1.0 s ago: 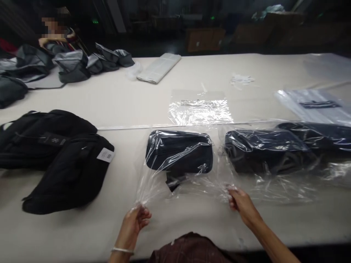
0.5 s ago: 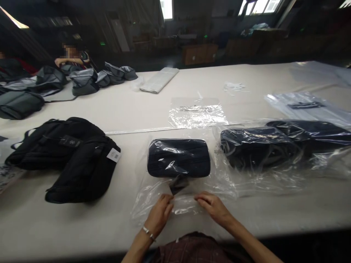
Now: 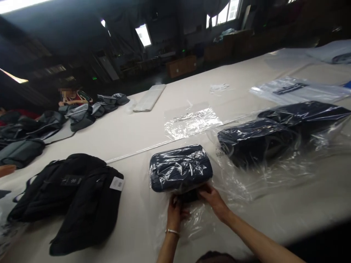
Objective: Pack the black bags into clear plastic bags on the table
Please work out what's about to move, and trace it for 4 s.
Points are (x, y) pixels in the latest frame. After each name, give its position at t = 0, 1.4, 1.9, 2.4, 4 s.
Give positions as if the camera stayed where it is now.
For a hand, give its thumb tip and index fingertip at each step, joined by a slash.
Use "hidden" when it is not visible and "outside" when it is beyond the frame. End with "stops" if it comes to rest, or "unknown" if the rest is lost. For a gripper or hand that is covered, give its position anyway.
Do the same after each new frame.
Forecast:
black zippered pouch: (180, 169) (176, 170) (175, 171) (174, 171) (175, 161)
clear plastic bag: (184, 186) (174, 181) (181, 190) (179, 189) (177, 178)
left hand: (181, 197)/(177, 194) (166, 208)/(192, 195) (189, 225)/(193, 226) (194, 235)/(194, 217) unknown
right hand: (200, 192)/(197, 184) (172, 164)/(171, 152) unknown

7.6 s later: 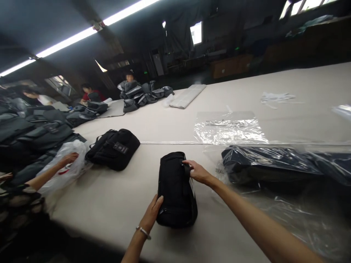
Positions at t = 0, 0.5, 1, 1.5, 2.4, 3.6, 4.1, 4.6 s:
black pouch with white tag: (177, 189) (175, 194) (170, 193) (171, 190) (159, 196) (171, 183) (181, 168) (181, 168)
clear plastic bag with printed text: (229, 129) (229, 129) (229, 129) (229, 129) (229, 129) (229, 129) (229, 129) (215, 125)
left hand: (162, 195)/(164, 190) (162, 195)/(166, 190) (157, 175)/(164, 165) (181, 155)/(184, 153) (162, 161)/(165, 159) unknown
right hand: (185, 172)/(182, 162) (195, 194)/(192, 194) (198, 206)/(199, 186) (194, 206)/(188, 193) (170, 229)/(184, 200) (199, 196)/(197, 203) (196, 144)/(195, 139) (204, 140)/(204, 142)

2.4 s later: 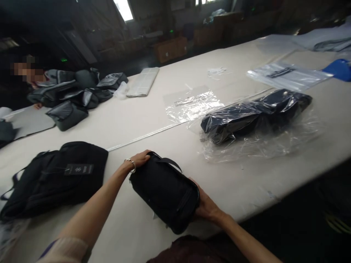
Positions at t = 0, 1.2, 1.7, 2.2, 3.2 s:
black pouch with white tag: (165, 191) (169, 173) (175, 154) stops
clear plastic bag with printed text: (192, 104) (192, 104) (192, 104) (187, 105) (175, 118)
right hand: (189, 212)/(189, 179) (200, 168)/(199, 175) (178, 125)/(174, 122) (181, 121)/(181, 122) (159, 126)/(160, 127)

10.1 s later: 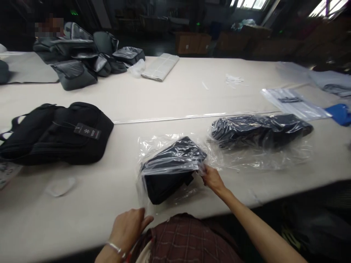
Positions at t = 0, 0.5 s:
black pouch with white tag: (172, 169) (179, 162)
clear plastic bag with printed text: (172, 174) (186, 171)
left hand: (150, 211)/(144, 219) (170, 196)/(170, 187)
right hand: (199, 170)/(200, 174) (224, 194)/(227, 191)

